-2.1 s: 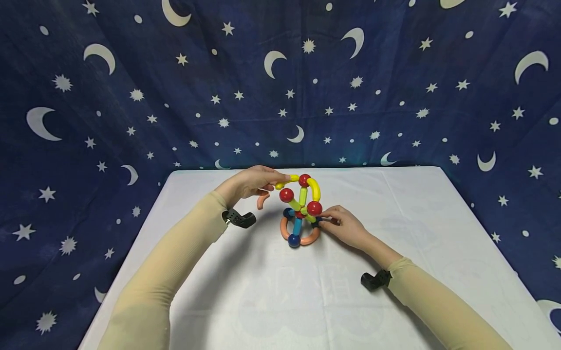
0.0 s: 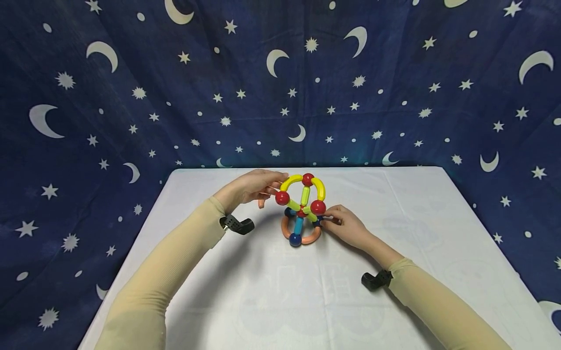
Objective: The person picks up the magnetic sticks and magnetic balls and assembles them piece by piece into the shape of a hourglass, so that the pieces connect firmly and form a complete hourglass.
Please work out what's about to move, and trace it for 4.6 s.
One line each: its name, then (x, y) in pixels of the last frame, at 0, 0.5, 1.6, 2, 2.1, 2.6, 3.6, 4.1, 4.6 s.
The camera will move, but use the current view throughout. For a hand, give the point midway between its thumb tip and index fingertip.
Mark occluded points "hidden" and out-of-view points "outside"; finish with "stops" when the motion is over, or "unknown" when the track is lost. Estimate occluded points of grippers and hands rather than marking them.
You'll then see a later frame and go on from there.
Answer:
pink curved magnetic stick: (262, 200) (263, 197) (242, 195) (245, 197) (248, 198) (251, 197) (256, 203) stops
multicolored magnetic hourglass assembly: (302, 211) (302, 212) (279, 218) stops
left hand: (288, 181) (263, 201) (246, 200) (249, 200) (251, 201) (253, 200) (260, 205) (255, 200) (282, 216)
right hand: (323, 220) (323, 223) (303, 242) (306, 230) (306, 230) (306, 230) (304, 232) (311, 198) (292, 193)

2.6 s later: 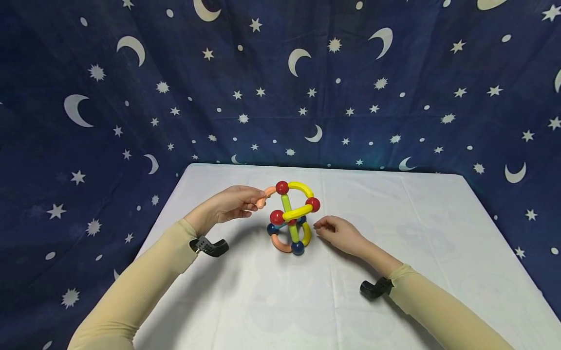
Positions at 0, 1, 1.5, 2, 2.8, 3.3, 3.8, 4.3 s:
yellow curved magnetic stick: (302, 187) (302, 187) (302, 187) (301, 187) (301, 187) (302, 187) (302, 188) (315, 183)
pink curved magnetic stick: (266, 194) (271, 200) (270, 201) (270, 201) (270, 200) (270, 200) (270, 200) (286, 196)
multicolored magnetic hourglass assembly: (292, 217) (292, 217) (292, 217) (292, 217) (292, 217) (292, 217) (292, 217) (306, 213)
left hand: (268, 198) (274, 203) (270, 198) (297, 215) (283, 207) (276, 230) (280, 236) (292, 232)
right hand: (318, 231) (316, 233) (326, 199) (306, 192) (306, 193) (312, 190) (314, 239) (319, 235)

